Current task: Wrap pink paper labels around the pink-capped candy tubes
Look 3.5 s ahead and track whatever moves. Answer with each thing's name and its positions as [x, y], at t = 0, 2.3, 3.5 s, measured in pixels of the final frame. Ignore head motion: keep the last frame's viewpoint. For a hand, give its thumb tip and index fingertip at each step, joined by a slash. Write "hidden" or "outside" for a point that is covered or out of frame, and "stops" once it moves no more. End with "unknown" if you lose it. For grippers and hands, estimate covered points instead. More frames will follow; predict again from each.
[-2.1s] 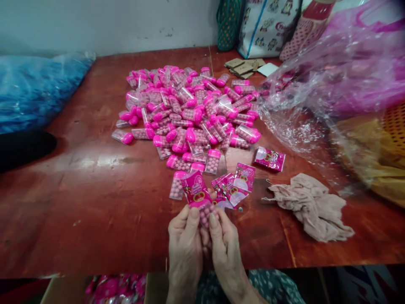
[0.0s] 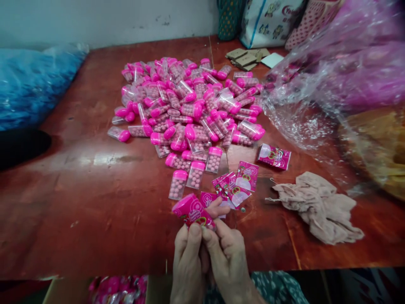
crumpled beige cloth: [320, 206] [313, 196] [353, 217]
right hand: [199, 228]/[195, 236] [316, 211]/[314, 198] [271, 189]/[267, 182]

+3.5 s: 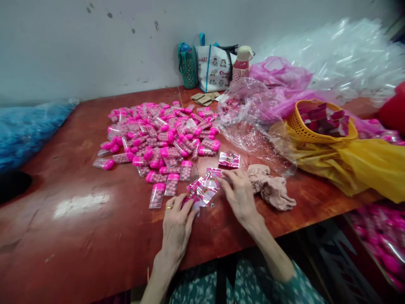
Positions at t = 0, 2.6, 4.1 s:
pink printed label sleeve: hidden [212, 172] [201, 196]
left hand: [194, 209]/[195, 201] [183, 230]/[187, 221] [201, 192]/[198, 190]
right hand: [222, 180]/[220, 177] [223, 174]/[219, 175] [205, 201]/[204, 202]

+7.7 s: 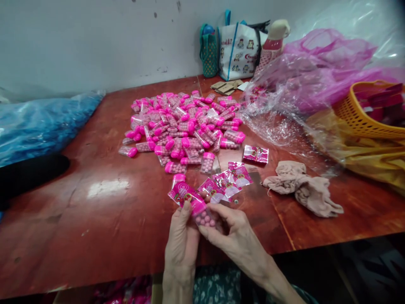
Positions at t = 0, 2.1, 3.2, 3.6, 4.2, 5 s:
pink-capped candy tube: [204, 215] [198, 207] hidden hidden hidden hidden
crumpled beige cloth: [304, 187] [304, 187] [304, 187] [293, 178] [295, 173] [305, 186]
right hand: [202, 228]/[199, 222] [203, 219]/[199, 231] [238, 210]/[238, 204] [301, 178]/[297, 180] [313, 177]/[309, 175] [251, 173]/[243, 171]

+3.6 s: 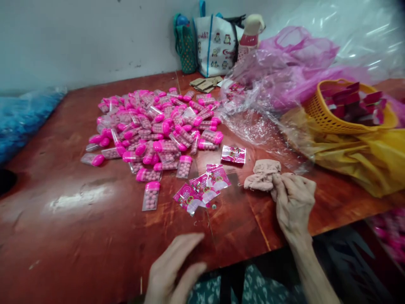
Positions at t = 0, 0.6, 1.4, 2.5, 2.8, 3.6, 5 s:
pink-capped candy tube: [151, 196] [151, 196] [151, 196] [151, 196] [151, 196] [151, 196] [163, 216]
pink printed label sleeve: hidden hidden [219, 172] [201, 200] [195, 206] [191, 217] [114, 231]
crumpled beige cloth: [269, 177] [271, 173] [281, 185] stops
left hand: [217, 255]/[217, 232] [261, 170]/[254, 174] [213, 171]/[217, 167] [194, 198]/[192, 201] [190, 205]/[184, 203] [186, 220]/[183, 217] [101, 230]/[98, 231]
right hand: [276, 178]/[273, 180] [286, 177]/[283, 174] [228, 176]/[221, 174] [206, 206]/[204, 208] [201, 208]/[200, 212] [197, 212]/[199, 231] [158, 224]/[159, 211]

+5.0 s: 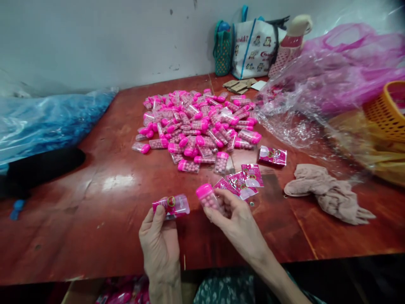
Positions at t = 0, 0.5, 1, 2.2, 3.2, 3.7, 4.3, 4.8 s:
pink-capped candy tube: [210, 201] [213, 216] [210, 215] [213, 213] [219, 205] [220, 200] hidden hidden
pink printed label sleeve: [171, 206] [184, 205] [193, 195] [195, 189] [213, 196] [220, 199] hidden hidden
crumpled beige cloth: [329, 193] [329, 193] [329, 193] [329, 193] [329, 193] [329, 193] [329, 193] [313, 179]
left hand: [163, 203]/[159, 204] [184, 199]/[182, 193] [192, 195]/[202, 194] [203, 200]/[209, 201] [219, 206]/[227, 209] [227, 207]/[233, 207] unknown
right hand: [207, 207]/[206, 196] [213, 225]/[207, 207] [211, 226]/[205, 205] [207, 223]/[210, 216] [217, 216]/[223, 223] [222, 217]/[230, 224] [276, 191]/[274, 187] [325, 182]/[319, 185]

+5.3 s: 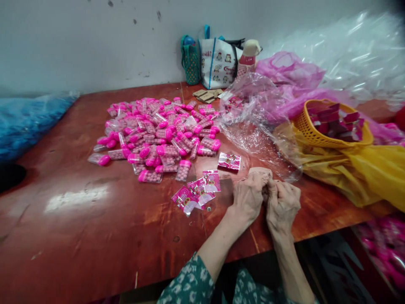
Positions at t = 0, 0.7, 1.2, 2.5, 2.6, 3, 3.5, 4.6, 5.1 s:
pink-capped candy tube: [184, 170] [184, 170] [184, 170] [184, 170] [184, 170] [184, 170] [186, 181] [181, 218] [180, 214]
pink printed label sleeve: hidden [198, 186] [200, 187] [187, 205] [187, 208] [176, 216] [136, 215] [151, 210] [149, 203]
crumpled beige cloth: [261, 178] [268, 192] stops
left hand: [266, 182]/[267, 185] [198, 196]/[200, 191] [196, 195]/[198, 195] [185, 210]/[175, 196] [183, 212]/[176, 205] [166, 209]/[163, 207] [122, 212]/[120, 211] [142, 207]/[144, 197] [155, 208]/[156, 203]
right hand: [270, 183]/[265, 186] [208, 182]/[206, 186] [210, 189]/[204, 189] [199, 204]/[196, 216] [197, 205]/[195, 217] [189, 193]/[191, 211] [178, 187]/[180, 180] [176, 231]/[171, 209] [176, 225]/[170, 202]

